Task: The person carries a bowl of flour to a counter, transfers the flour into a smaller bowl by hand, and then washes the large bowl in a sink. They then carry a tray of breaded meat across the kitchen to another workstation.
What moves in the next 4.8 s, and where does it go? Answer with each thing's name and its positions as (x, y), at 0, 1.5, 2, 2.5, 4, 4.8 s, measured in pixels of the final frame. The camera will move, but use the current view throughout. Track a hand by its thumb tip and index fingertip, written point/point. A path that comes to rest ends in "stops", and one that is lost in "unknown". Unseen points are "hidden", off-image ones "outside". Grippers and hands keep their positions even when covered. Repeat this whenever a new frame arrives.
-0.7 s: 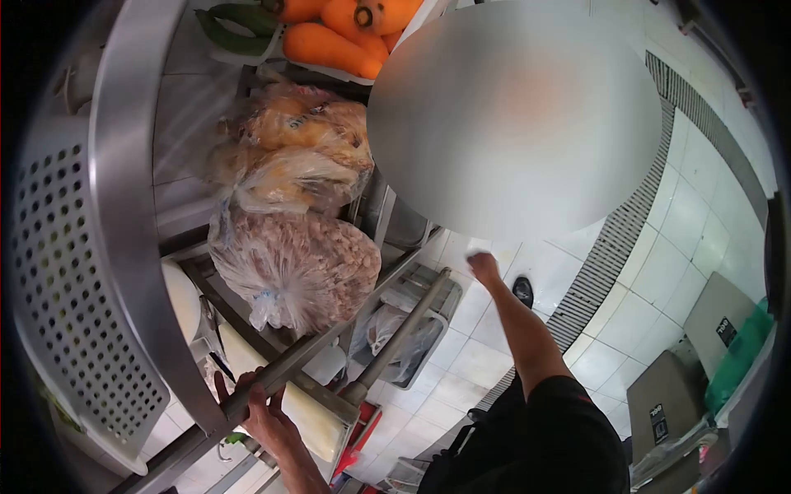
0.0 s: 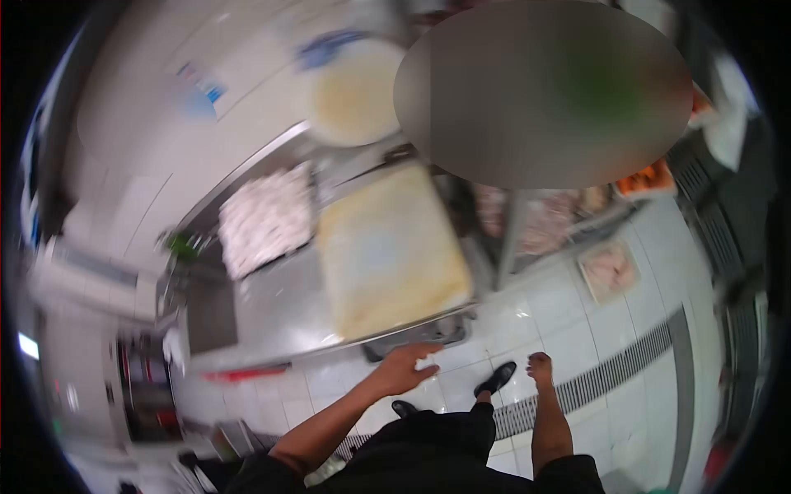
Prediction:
black tray of flour-coated meat: (267, 222) (267, 222) (267, 222) (267, 222) (272, 231) (282, 235)
left hand: (435, 368)/(440, 347) (222, 308)/(229, 304) (256, 260)/(269, 259) (232, 264)/(236, 257) (228, 246)/(239, 246) (242, 232)/(254, 235)
right hand: (529, 356)/(529, 358) (295, 368)/(304, 369) (317, 481)/(318, 483) (324, 478)/(327, 478) (299, 220)/(310, 225) (318, 221)/(329, 231)

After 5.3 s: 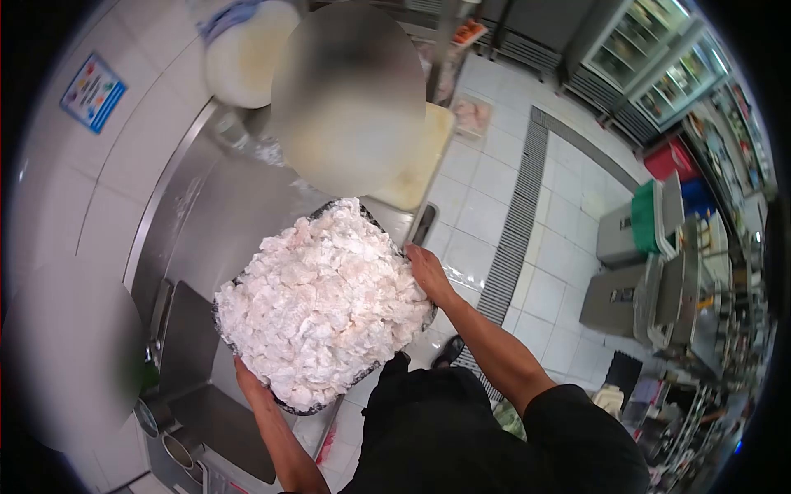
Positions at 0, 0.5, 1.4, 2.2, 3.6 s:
black tray of flour-coated meat: (324, 305) (347, 277) (606, 347) (675, 379) (691, 365)
left hand: (236, 354)/(249, 343) (248, 257)/(271, 251) (631, 240)/(618, 255) (694, 321)/(679, 325) (705, 312)/(700, 309)
right hand: (412, 243)/(410, 254) (464, 284)/(454, 277) (591, 445)/(580, 433) (629, 459)/(624, 450) (678, 411)/(672, 407)

